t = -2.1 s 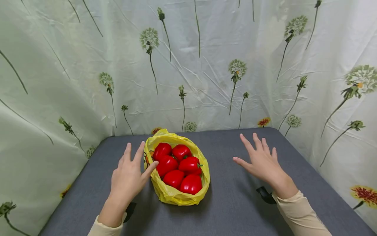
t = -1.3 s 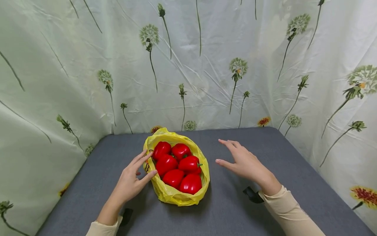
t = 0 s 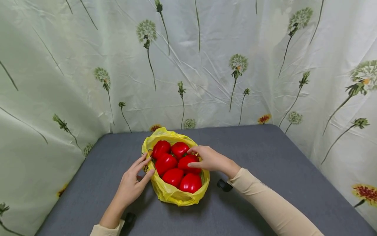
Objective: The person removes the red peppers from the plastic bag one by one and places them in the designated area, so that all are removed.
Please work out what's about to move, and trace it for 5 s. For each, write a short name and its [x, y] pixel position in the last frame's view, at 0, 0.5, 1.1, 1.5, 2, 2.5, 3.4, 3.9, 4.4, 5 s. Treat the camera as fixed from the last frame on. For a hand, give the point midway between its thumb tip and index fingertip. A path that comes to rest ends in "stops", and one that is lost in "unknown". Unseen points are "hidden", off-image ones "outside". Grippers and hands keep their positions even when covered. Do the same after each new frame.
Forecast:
red bell pepper: [188, 164] [188, 164] [187, 164] [187, 164] [186, 164] [186, 161] [192, 152] [201, 146] [215, 140] [223, 138]
left hand: [150, 166] [150, 167] [150, 166] [150, 167] [150, 167] [150, 167] [153, 170] stops
right hand: [187, 162] [187, 163] [186, 164] [186, 164] [185, 163] [185, 158] [193, 148] [204, 141] [217, 135] [225, 133]

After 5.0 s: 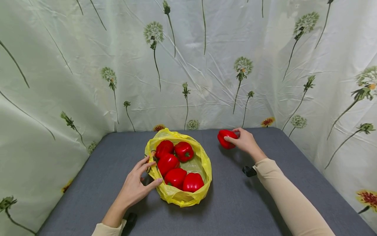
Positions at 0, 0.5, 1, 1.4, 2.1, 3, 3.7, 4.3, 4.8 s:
right hand: [228, 135] [230, 135] [230, 137] [230, 138] [229, 132] [199, 145] [183, 172] [185, 182] [187, 184]

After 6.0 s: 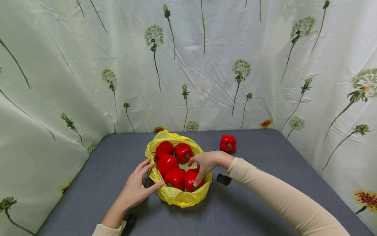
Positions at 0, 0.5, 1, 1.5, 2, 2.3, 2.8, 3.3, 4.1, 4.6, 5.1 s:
red bell pepper: [194, 180] [194, 179] [194, 175] [194, 169] [195, 165] [197, 161] [204, 153] [212, 146] [226, 140] [232, 138] [242, 139]
right hand: [189, 177] [191, 178] [191, 174] [191, 168] [192, 162] [195, 159] [201, 151] [209, 143] [225, 136] [231, 135] [241, 136]

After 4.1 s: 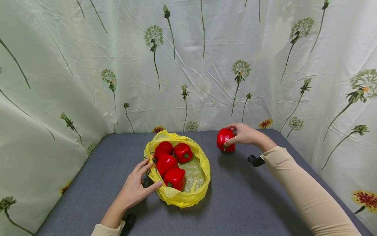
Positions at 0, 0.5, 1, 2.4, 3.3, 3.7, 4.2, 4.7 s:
red bell pepper: [226, 140] [232, 139] [241, 139] [247, 145] [242, 143] stops
right hand: [224, 136] [230, 135] [240, 136] [246, 142] [242, 140] [242, 140] [243, 139] [239, 133]

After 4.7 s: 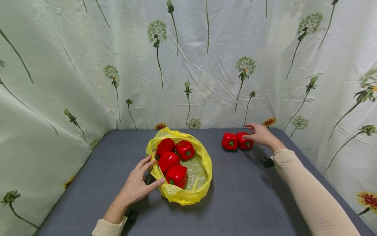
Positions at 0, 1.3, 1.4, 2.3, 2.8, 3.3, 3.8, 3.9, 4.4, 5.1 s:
red bell pepper: [185, 151] [185, 151] [185, 151] [185, 151] [184, 150] [184, 151] [184, 152] [184, 152] [185, 153] [187, 159]
right hand: [243, 132] [199, 140] [197, 142] [182, 151] [181, 148] [180, 150] [180, 150] [181, 150] [182, 151] [182, 155]

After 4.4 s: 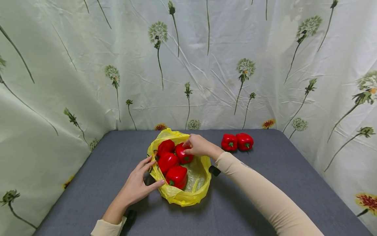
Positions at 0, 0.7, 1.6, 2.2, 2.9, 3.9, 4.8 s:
red bell pepper: [185, 153] [187, 160] [187, 161] [188, 158] [193, 153] [216, 142] [237, 132]
right hand: [182, 151] [182, 155] [183, 157] [184, 154] [190, 149] [216, 137] [238, 127]

